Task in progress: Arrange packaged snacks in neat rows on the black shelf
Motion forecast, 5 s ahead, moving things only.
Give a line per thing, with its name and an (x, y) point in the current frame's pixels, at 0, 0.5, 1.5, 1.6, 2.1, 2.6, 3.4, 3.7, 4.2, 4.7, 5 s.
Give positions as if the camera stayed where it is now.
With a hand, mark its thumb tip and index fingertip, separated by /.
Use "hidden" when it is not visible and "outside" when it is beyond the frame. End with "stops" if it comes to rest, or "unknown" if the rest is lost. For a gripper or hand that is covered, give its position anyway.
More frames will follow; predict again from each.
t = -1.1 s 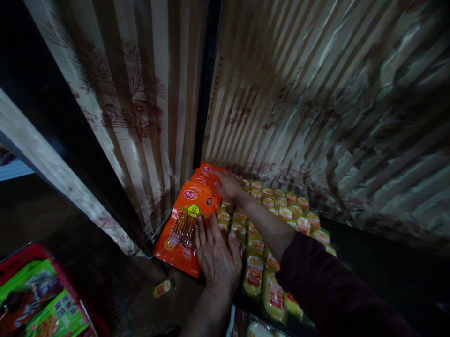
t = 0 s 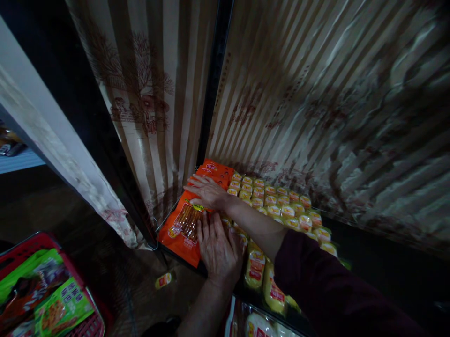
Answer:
left hand: (227, 230)/(216, 213) (228, 229)/(215, 213) (244, 239)/(233, 216) (243, 237)/(232, 214) (284, 292)/(279, 258) (281, 282)/(280, 254) (289, 290)/(288, 259) (289, 293)/(289, 261) (306, 325)/(304, 287) outside outside
right hand: (190, 202)/(185, 188) (192, 206)/(187, 193) (321, 288)/(332, 266) (322, 287)/(335, 266) (303, 293)/(329, 276) (301, 291)/(317, 272) (311, 293)/(331, 273) (330, 307)/(361, 290) outside outside outside

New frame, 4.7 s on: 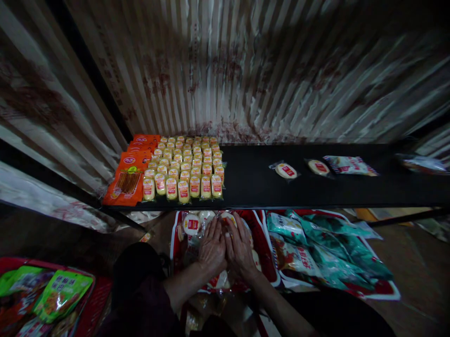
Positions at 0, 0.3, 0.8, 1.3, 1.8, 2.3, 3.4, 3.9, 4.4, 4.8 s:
red basket of teal snack bags: (323, 250) (323, 250) (323, 250) (323, 250) (323, 250) (323, 250) (329, 256) (331, 256) (333, 252) (335, 249)
left hand: (227, 248)/(226, 226) (225, 243)/(224, 225) (222, 241)/(224, 225) (225, 240)/(222, 226) (222, 243)/(217, 225) (219, 249)/(217, 226) (222, 241)/(224, 228) (223, 240)/(223, 227) (224, 240)/(224, 227) (226, 240)/(227, 225)
right hand: (229, 234)/(228, 217) (230, 239)/(227, 223) (232, 241)/(228, 227) (240, 247)/(236, 234) (236, 248)/(233, 234) (262, 238)/(258, 228) (263, 242)/(255, 229) (271, 247)/(273, 228) unknown

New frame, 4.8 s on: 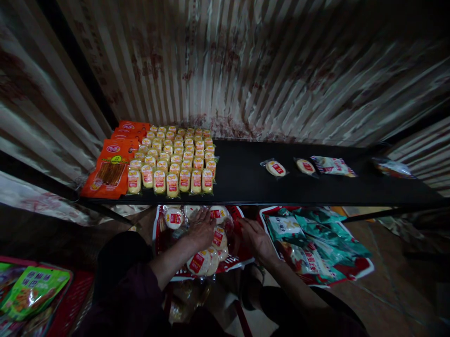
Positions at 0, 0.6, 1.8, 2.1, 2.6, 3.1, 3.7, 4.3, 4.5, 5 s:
round rice cracker packet with red label: hidden hidden (226, 213) (230, 210) (231, 212) (229, 215) (247, 224) stops
red basket of round rice cracker packets: (201, 242) (205, 241) (207, 241) (228, 243) stops
left hand: (214, 234)/(216, 219) (217, 237)/(218, 224) (213, 226)/(215, 216) (216, 230)/(220, 222) (185, 222)/(185, 210) (184, 218)/(182, 204) (206, 223)/(201, 210) stops
right hand: (246, 232)/(237, 221) (226, 216)/(223, 210) (231, 215)/(229, 209) (236, 213)/(232, 207) (235, 215)/(232, 208) (225, 217)/(222, 209) (243, 227)/(241, 217) stops

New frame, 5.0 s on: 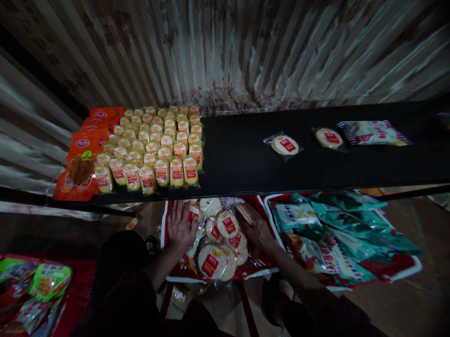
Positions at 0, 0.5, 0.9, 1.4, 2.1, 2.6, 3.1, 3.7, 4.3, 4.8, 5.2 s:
round rice cracker packet with red label: (193, 216) (193, 216) (193, 216) (193, 216) (193, 216) (193, 216) (193, 216) (193, 216) (193, 216) (239, 227) (242, 234)
round rice cracker packet with red label: (245, 214) (243, 213) (246, 213) (252, 215) (269, 217) (276, 216) (271, 213) (272, 214) (283, 211) (283, 208) hidden
red basket of round rice cracker packets: (219, 238) (219, 238) (219, 238) (219, 238) (246, 240) (259, 239) (256, 237) (266, 241) stops
left hand: (194, 215)/(189, 200) (194, 215)/(191, 200) (198, 215)/(194, 200) (203, 218)/(197, 204) (220, 217)/(215, 203) (230, 220)/(223, 204) (226, 219)/(220, 204) (223, 219)/(220, 205) (233, 219)/(229, 204) (233, 221)/(231, 207) (233, 225)/(234, 216)
right hand: (240, 218)/(236, 206) (241, 219)/(239, 205) (244, 217)/(241, 205) (247, 220)/(243, 207) (265, 224)/(261, 208) (273, 222)/(270, 206) (268, 221)/(265, 207) (269, 221)/(264, 207) (279, 214)/(273, 203) (280, 214)/(275, 198) (272, 236)/(264, 209)

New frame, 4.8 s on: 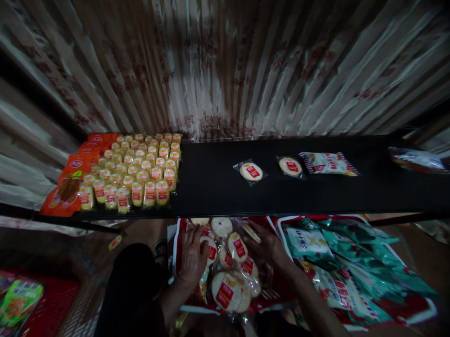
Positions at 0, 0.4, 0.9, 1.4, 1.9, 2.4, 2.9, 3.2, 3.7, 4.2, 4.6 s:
round rice cracker packet with red label: (207, 250) (206, 256) (229, 247) (225, 237) (231, 240) (232, 233) (230, 241) (229, 235) (243, 242) (240, 230) (233, 228)
left hand: (203, 243)/(202, 229) (198, 247)/(201, 238) (219, 245)/(216, 240) (221, 244)/(222, 242) (218, 242)/(224, 231) (228, 233)/(223, 224) (223, 242)/(224, 236) (223, 235)/(223, 231) (238, 242)/(236, 241) (236, 230)/(236, 233) (230, 231)/(228, 222)
right hand: (247, 238)/(245, 221) (233, 260)/(230, 232) (236, 240)/(234, 234) (239, 238)/(234, 230) (247, 245)/(239, 232) (247, 244)/(242, 234) (244, 253)/(235, 243) (242, 243)/(233, 235) (254, 244)/(245, 236) (251, 231)/(242, 226) (242, 230)/(236, 224)

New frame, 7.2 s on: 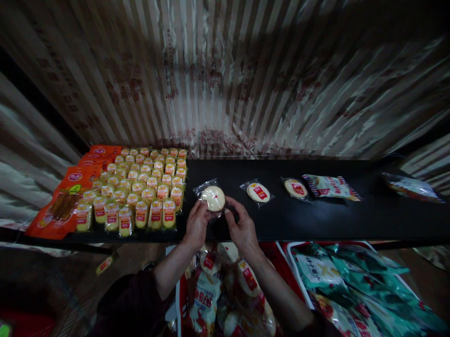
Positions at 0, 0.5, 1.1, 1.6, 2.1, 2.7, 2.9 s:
round rice cracker packet with red label: (212, 198) (212, 195) (213, 186) (207, 178) (204, 166) (196, 156) (194, 156)
left hand: (209, 199)/(211, 198) (205, 194)/(207, 193) (206, 189)/(210, 184) (206, 195)/(205, 182) (210, 184)/(204, 171) (205, 164)/(203, 159) (203, 163)/(203, 159)
right hand: (228, 210)/(226, 199) (222, 205)/(225, 197) (213, 194)/(211, 188) (213, 181)/(215, 178) (211, 169)/(213, 164) (202, 160)/(203, 156) (201, 160)/(202, 156)

